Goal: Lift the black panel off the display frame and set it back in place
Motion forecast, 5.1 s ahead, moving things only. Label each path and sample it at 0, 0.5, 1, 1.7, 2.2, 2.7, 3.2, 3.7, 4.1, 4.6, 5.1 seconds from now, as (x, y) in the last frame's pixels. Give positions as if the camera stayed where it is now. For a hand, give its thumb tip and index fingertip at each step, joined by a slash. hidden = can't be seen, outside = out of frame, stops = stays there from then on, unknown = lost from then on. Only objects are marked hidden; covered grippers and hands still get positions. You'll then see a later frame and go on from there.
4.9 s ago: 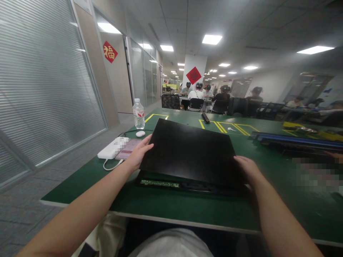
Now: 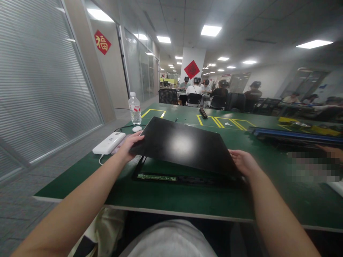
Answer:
black flat panel: (185, 143) (184, 144) (186, 147) (185, 146) (186, 149) (187, 151) (188, 151) (188, 150) (188, 150) (187, 150) (188, 153)
left hand: (146, 138)/(150, 131) (149, 140)/(152, 132) (151, 143)/(152, 137) (151, 143)/(151, 136) (154, 146)/(153, 140) (155, 148)/(154, 142) (156, 150)/(156, 142) (156, 150)/(157, 142) (156, 150)/(158, 142) (154, 143)/(155, 138) (152, 149)/(153, 146)
right hand: (231, 153)/(227, 151) (234, 150)/(231, 148) (236, 150)/(234, 150) (237, 148)/(233, 150) (237, 148)/(235, 151) (234, 151)/(232, 153) (232, 152)/(231, 155) (233, 155)/(231, 156) stops

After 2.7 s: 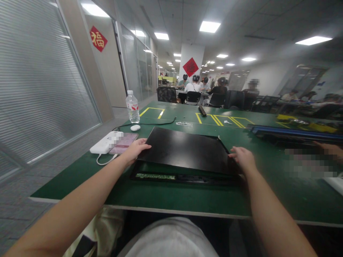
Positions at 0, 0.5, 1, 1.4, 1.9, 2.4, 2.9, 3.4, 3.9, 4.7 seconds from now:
left hand: (154, 147)/(153, 141) (154, 149)/(155, 140) (155, 149)/(156, 141) (155, 149)/(157, 141) (152, 142)/(154, 137) (151, 148)/(152, 145) (153, 150)/(152, 150) (154, 152)/(151, 150) (153, 152)/(151, 150) (154, 163)/(158, 150)
right hand: (233, 149)/(231, 151) (232, 150)/(230, 153) (232, 153)/(230, 154) (232, 154)/(230, 155) (233, 155)/(231, 152) (233, 155)/(231, 153) (232, 154)/(230, 153) (232, 153)/(230, 154) (232, 153)/(230, 153) (224, 155)/(220, 148)

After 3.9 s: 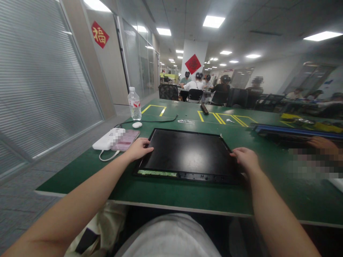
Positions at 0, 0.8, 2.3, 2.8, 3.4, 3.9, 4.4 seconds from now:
left hand: (155, 149)/(153, 147) (155, 159)/(160, 147) (152, 148)/(153, 144) (148, 147)/(153, 144) (147, 149)/(153, 144) (148, 148)/(154, 143) (151, 144)/(155, 136)
right hand: (234, 152)/(232, 152) (226, 153)/(222, 147) (232, 152)/(228, 149) (233, 157)/(227, 152) (233, 158)/(227, 154) (234, 159)/(228, 154) (233, 159)/(230, 151)

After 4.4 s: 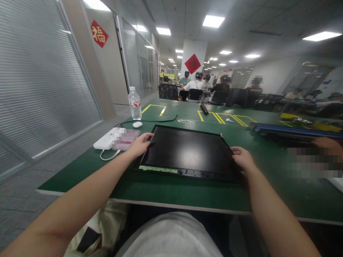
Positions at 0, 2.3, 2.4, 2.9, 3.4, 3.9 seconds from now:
right hand: (233, 158)/(229, 150) (231, 150)/(231, 145) (230, 151)/(230, 147) (230, 153)/(229, 149) stops

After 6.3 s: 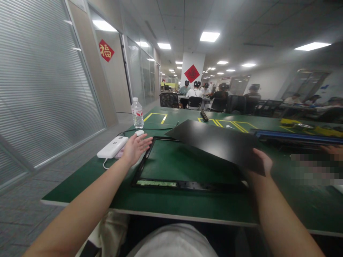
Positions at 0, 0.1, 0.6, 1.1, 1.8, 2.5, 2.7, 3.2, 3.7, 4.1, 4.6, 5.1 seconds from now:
black flat panel: (222, 143) (228, 142) (252, 147) (244, 148) (238, 145) (241, 146) (239, 143) (218, 145) (194, 147) (186, 146) (184, 148) (184, 152)
left hand: (138, 133)/(148, 135) (139, 134)/(149, 135) (157, 155)/(158, 150) (159, 159)/(159, 154) (158, 160)/(160, 156) (157, 157)/(159, 153) (156, 154)/(158, 150) (155, 143)/(154, 141) (153, 145)/(156, 137) (147, 142)/(151, 133) (148, 147)/(149, 136) (150, 151)/(149, 141)
right hand: (252, 150)/(250, 149) (254, 151)/(252, 148) (268, 156)/(274, 154) (262, 157)/(265, 156) (250, 157)/(251, 152) (253, 154)/(257, 152) (253, 153)/(257, 150) unknown

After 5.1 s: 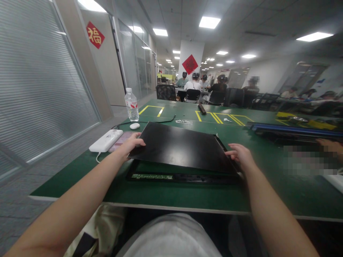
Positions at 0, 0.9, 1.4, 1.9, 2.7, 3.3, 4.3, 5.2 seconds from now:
black flat panel: (181, 146) (183, 147) (183, 148) (184, 149) (184, 148) (184, 149) (183, 148) (184, 152)
left hand: (145, 145)/(145, 135) (149, 146)/(146, 137) (151, 148)/(148, 138) (151, 149)/(148, 139) (152, 150)/(148, 140) (152, 150)/(147, 140) (151, 142)/(147, 139) (150, 150)/(146, 149)

